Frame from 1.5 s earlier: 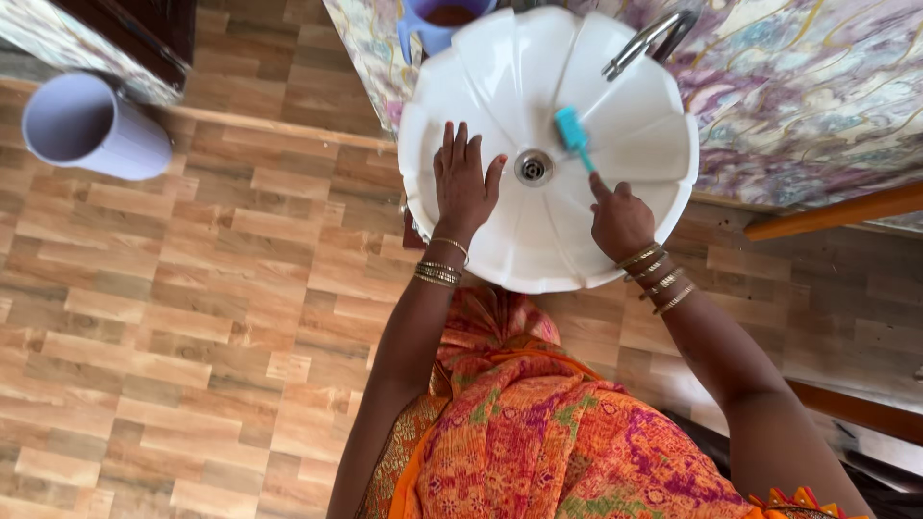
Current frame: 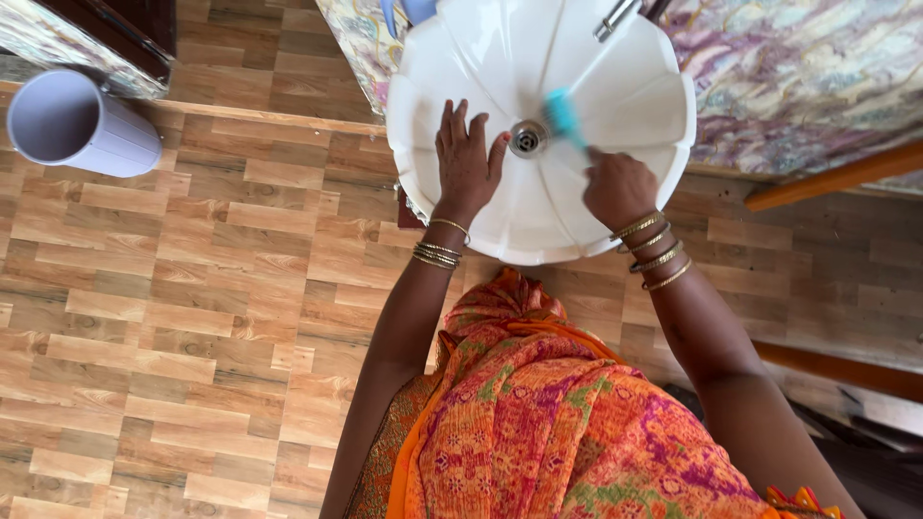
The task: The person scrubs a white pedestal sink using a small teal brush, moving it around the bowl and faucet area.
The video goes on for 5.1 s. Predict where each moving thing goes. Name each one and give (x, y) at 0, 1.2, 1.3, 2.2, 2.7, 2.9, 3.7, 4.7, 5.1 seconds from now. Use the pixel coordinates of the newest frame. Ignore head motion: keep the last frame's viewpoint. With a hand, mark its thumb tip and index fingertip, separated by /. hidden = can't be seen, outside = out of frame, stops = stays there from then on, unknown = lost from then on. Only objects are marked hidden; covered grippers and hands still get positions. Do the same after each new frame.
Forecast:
teal scrub brush: (570, 128) (539, 152) (535, 120) (537, 111) (604, 101) (560, 138) (569, 152) (586, 192) (550, 145)
left hand: (505, 136)/(484, 117) (500, 127)/(481, 112) (494, 125)/(477, 107) (491, 123)/(474, 102) stops
right hand: (594, 173)/(589, 155) (573, 183)/(567, 162) (556, 182)/(551, 155) (554, 172)/(552, 142) (616, 154)/(615, 130) (592, 177)/(585, 159) (605, 183)/(598, 184) (635, 229)/(620, 215) (593, 187)/(580, 169)

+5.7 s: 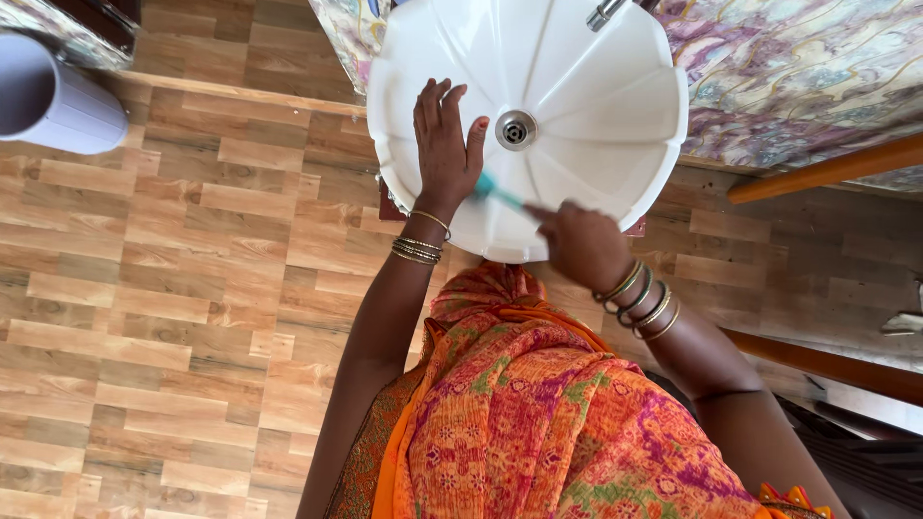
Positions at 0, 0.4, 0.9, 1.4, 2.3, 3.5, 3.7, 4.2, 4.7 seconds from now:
teal scrub brush: (499, 195) (492, 141) (508, 47) (521, 140) (522, 78) (589, 109) (539, 131) (552, 144) (563, 153)
left hand: (484, 116)/(461, 88) (482, 120)/(461, 91) (484, 125)/(454, 92) (499, 139)/(472, 100) (496, 134)/(472, 99) (493, 129)/(473, 98) stops
right hand: (542, 233)/(528, 208) (531, 199)/(521, 166) (539, 123)/(536, 79) (552, 183)/(540, 158) (552, 146)/(546, 113) (604, 171)/(601, 139) (582, 180)/(570, 149) (587, 198)/(579, 169) (595, 181)/(590, 180)

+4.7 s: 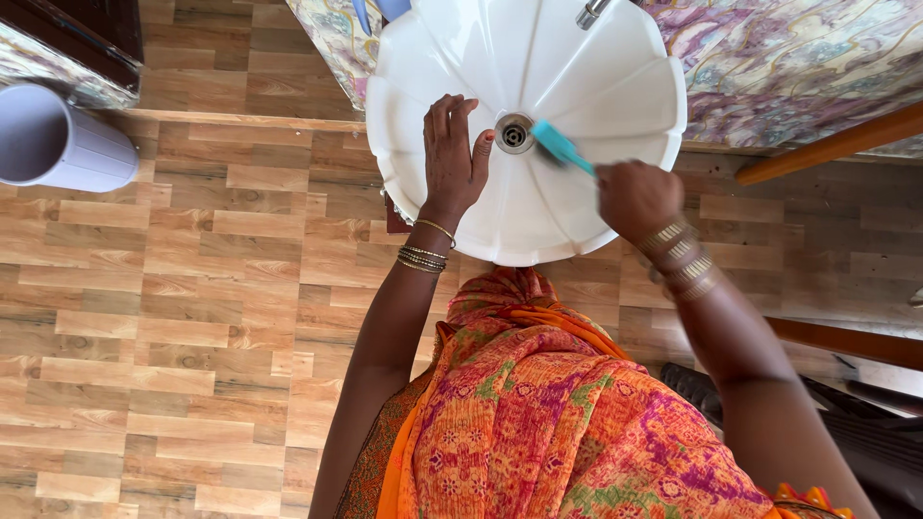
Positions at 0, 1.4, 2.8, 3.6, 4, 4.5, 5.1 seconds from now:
teal scrub brush: (567, 153) (529, 148) (482, 167) (464, 103) (521, 112) (544, 105) (567, 32)
left hand: (492, 129)/(474, 102) (467, 121)/(457, 98) (456, 127)/(442, 106) (462, 133)/(434, 101) (446, 135)/(425, 114) (555, 168)/(540, 123) (547, 172)/(531, 135)
right hand: (601, 178)/(595, 178) (554, 194)/(548, 175) (536, 200)/(523, 177) (517, 152)/(506, 125) (554, 154)/(548, 128) (569, 152)/(564, 126) (581, 99)/(587, 68)

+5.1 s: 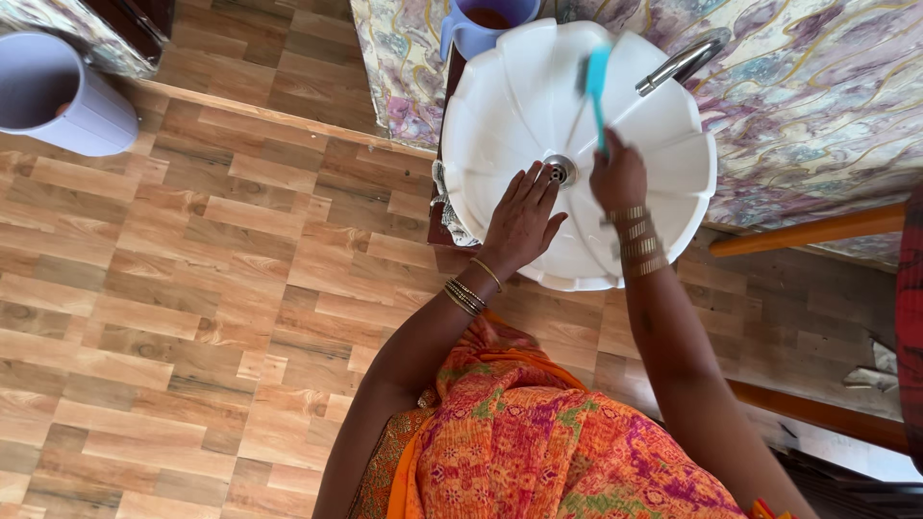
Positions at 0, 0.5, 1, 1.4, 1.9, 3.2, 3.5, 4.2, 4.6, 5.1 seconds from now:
teal scrub brush: (596, 92) (589, 107) (621, 108) (602, 133) (656, 127) (620, 149) (619, 162) (626, 173) (584, 167) (578, 168)
left hand: (562, 216)/(552, 179) (561, 213)/(560, 192) (564, 211)/(564, 197) (586, 223)/(594, 177) (578, 227)/(581, 178) (573, 227)/(578, 182) (561, 205)/(561, 165) (542, 191)/(544, 151) (531, 181)/(530, 147) (525, 180)/(527, 147)
right hand: (599, 153)/(608, 128) (598, 158)/(600, 138) (623, 169)/(629, 143) (609, 186)/(614, 161) (650, 185)/(659, 160) (623, 197)/(626, 173) (617, 213)/(621, 189) (642, 222)/(645, 203) (609, 206)/(603, 191) (599, 210)/(593, 195)

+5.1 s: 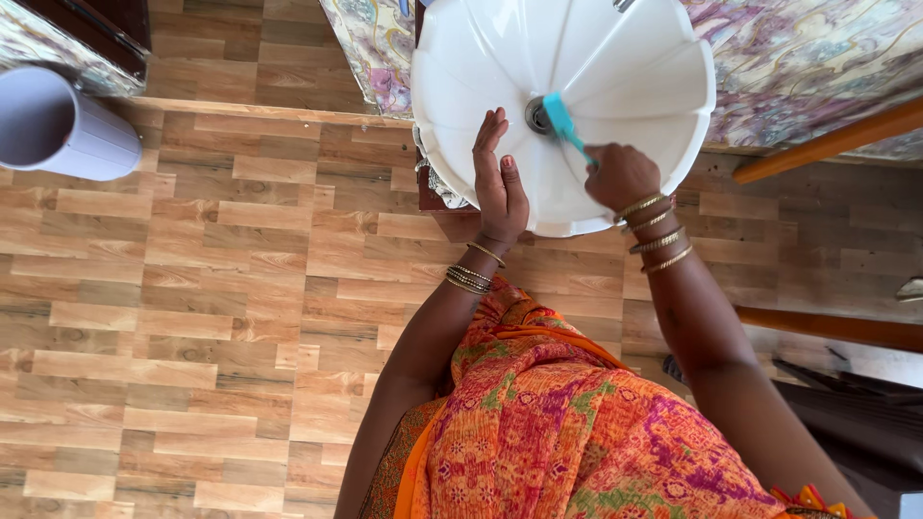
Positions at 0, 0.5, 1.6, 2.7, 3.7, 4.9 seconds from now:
teal scrub brush: (565, 128) (547, 130) (502, 94) (488, 65) (525, 109) (571, 112)
left hand: (507, 154)/(504, 118) (504, 157)/(501, 122) (533, 166)/(544, 135) (529, 166)/(543, 138) (543, 172)/(556, 152) (578, 209)/(584, 192)
right hand: (593, 170)/(586, 155) (573, 168)/(568, 149) (527, 161)/(529, 143) (524, 135)/(515, 102) (556, 169)/(550, 157) (599, 151)/(595, 132)

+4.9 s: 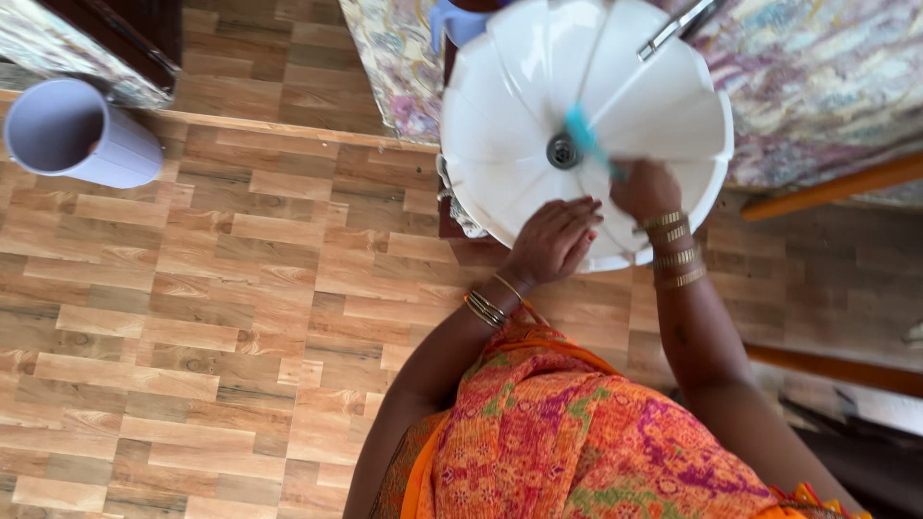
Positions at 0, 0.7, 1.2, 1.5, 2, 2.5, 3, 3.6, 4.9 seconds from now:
teal scrub brush: (588, 144) (626, 142) (622, 132) (648, 116) (652, 161) (617, 196) (570, 192) (582, 163) (559, 164)
left hand: (593, 233)/(599, 218) (599, 228)/(596, 228) (570, 198)/(565, 175) (572, 199)/(568, 176) (561, 188)/(560, 168) (555, 186)/(556, 164) (547, 186)/(551, 162) (534, 187)/(537, 160) (517, 188)/(518, 158)
right hand: (615, 182)/(611, 164) (632, 194)/(632, 169) (636, 184)/(634, 161) (653, 172)/(655, 146) (661, 214)/(661, 185) (650, 232)/(637, 218) (599, 235)/(589, 217) (604, 208)/(596, 186) (583, 212)/(578, 186)

